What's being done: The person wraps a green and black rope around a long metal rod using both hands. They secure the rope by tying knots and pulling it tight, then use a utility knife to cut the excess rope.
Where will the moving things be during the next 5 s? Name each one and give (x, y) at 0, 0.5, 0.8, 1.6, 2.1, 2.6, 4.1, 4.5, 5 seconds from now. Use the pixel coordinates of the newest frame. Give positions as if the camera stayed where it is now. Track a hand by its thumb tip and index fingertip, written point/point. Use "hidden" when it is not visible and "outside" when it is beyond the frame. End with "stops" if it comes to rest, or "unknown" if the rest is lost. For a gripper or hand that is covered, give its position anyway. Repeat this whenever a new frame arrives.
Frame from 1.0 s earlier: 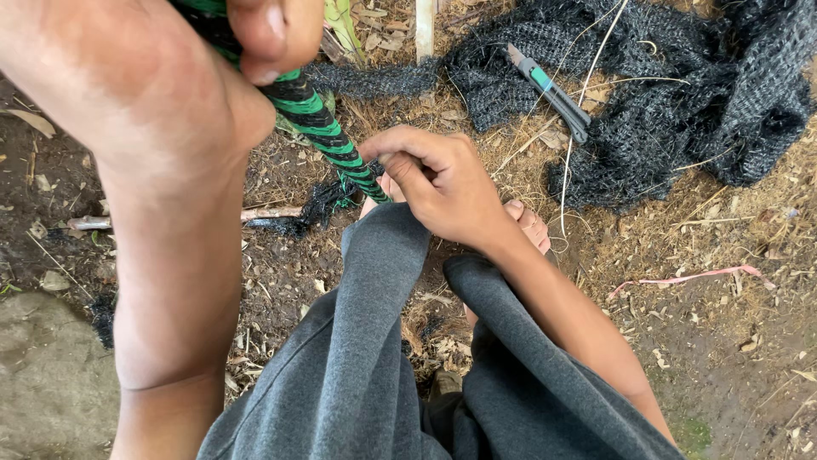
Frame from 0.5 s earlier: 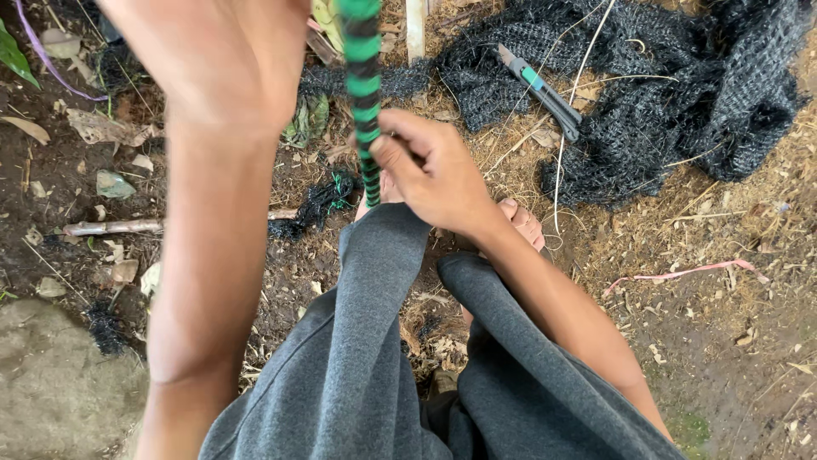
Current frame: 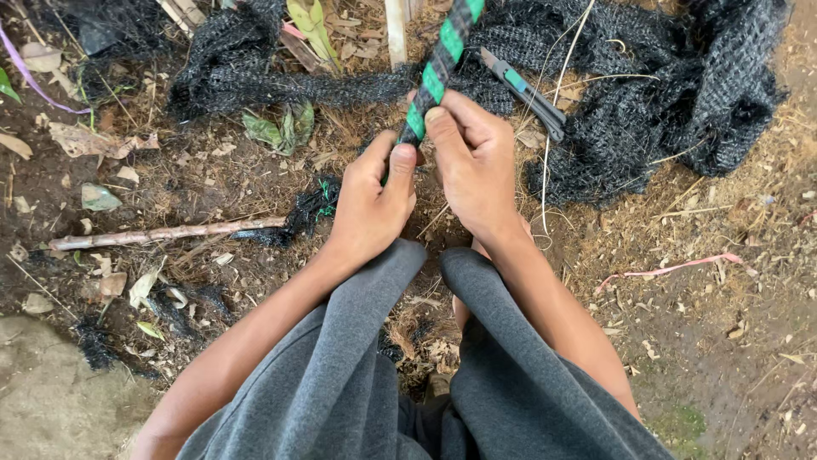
rod wrapped in green and black rope: (430, 87) (434, 99) (434, 99) (402, 111) (407, 116) (398, 118) (408, 115) (419, 116) (405, 114)
left hand: (411, 147)/(413, 166) (408, 150)/(417, 176) (407, 147)/(420, 179) (385, 166)/(401, 186) (393, 168)/(399, 187) (384, 158)/(393, 174) (393, 172)/(395, 192) (411, 184)/(406, 208) (386, 156)/(400, 193)
right hand: (432, 106)/(412, 92) (436, 130)/(416, 113) (436, 134)/(414, 117) (409, 136)/(394, 115) (411, 135)/(391, 119) (408, 142)/(390, 129) (416, 139)/(403, 121) (416, 139)/(400, 130) (414, 149)/(403, 139)

